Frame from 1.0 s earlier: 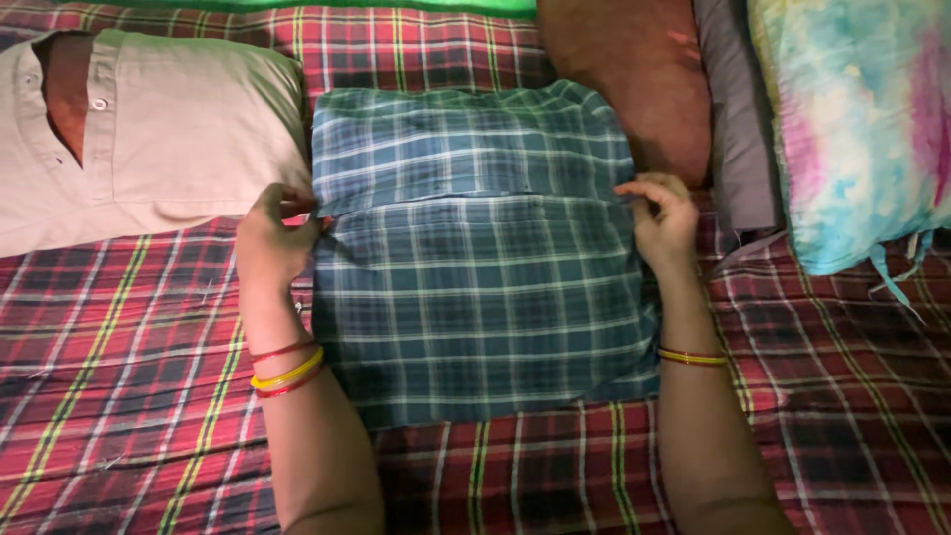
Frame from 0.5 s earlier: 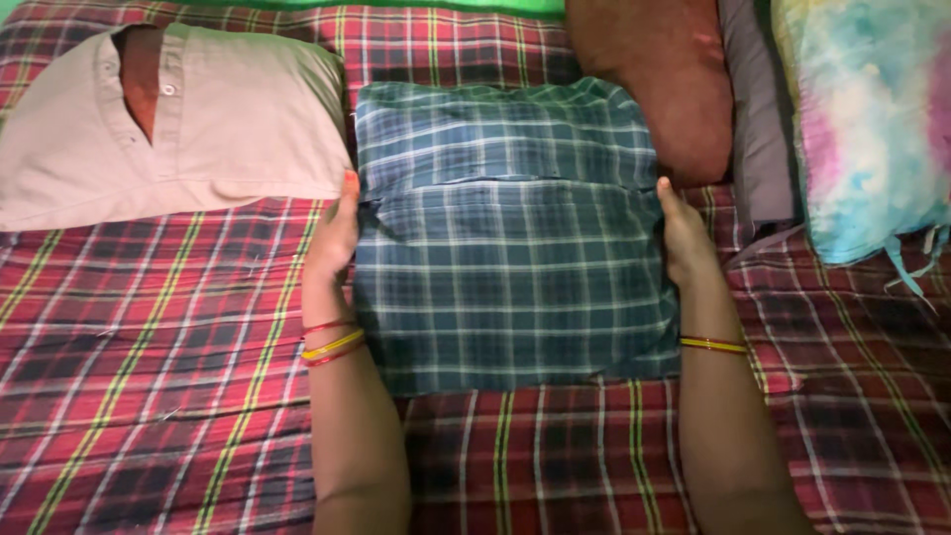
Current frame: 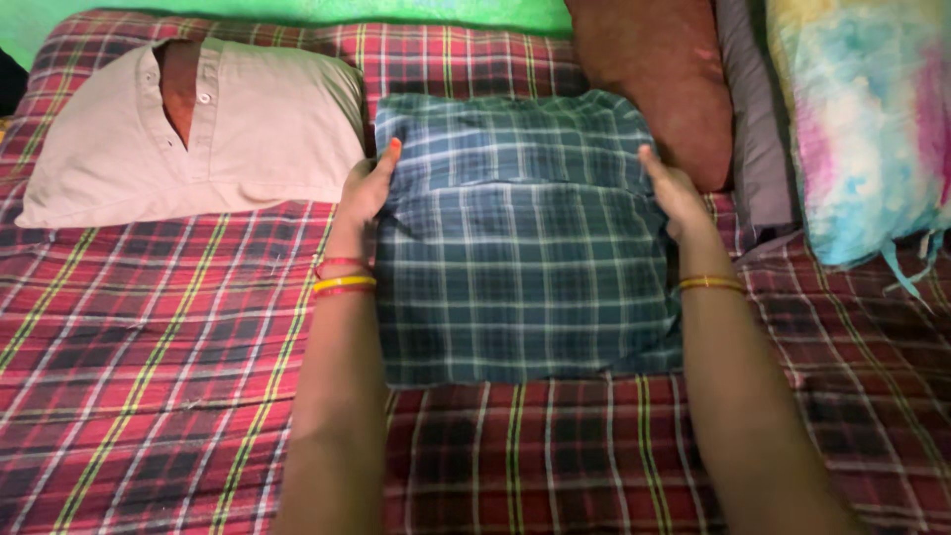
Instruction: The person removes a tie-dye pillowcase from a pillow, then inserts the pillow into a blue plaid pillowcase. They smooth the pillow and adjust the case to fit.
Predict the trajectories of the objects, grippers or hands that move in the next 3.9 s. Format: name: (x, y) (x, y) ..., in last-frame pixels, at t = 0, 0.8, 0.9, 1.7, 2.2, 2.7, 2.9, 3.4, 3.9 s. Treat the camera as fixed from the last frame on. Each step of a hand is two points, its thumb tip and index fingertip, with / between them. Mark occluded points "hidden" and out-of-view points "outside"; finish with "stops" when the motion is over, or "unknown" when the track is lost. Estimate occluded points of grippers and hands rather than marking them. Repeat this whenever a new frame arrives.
blue plaid pillowcase: (523, 238) (527, 155) (526, 155) (500, 160) (494, 136) (492, 56) (476, 92) (466, 82) (466, 82)
off-white pillow: hidden (522, 295) (522, 295) (495, 324) (504, 297) (504, 297) (504, 297) (494, 311) (521, 269)
left hand: (398, 146)/(396, 166) (395, 106)/(381, 115) (395, 161)/(394, 172) (341, 217)/(366, 229) (383, 164)/(375, 167) (336, 50)/(332, 61) (375, 145)/(372, 159) (414, 242)/(394, 288) (453, 172)/(441, 184)
right hand: (642, 155)/(641, 168) (673, 109)/(681, 111) (679, 165)/(675, 168) (645, 211)/(632, 209) (585, 132)/(609, 104) (614, 77)/(643, 69) (559, 155)/(583, 154) (518, 186)/(529, 198) (585, 115)/(615, 153)

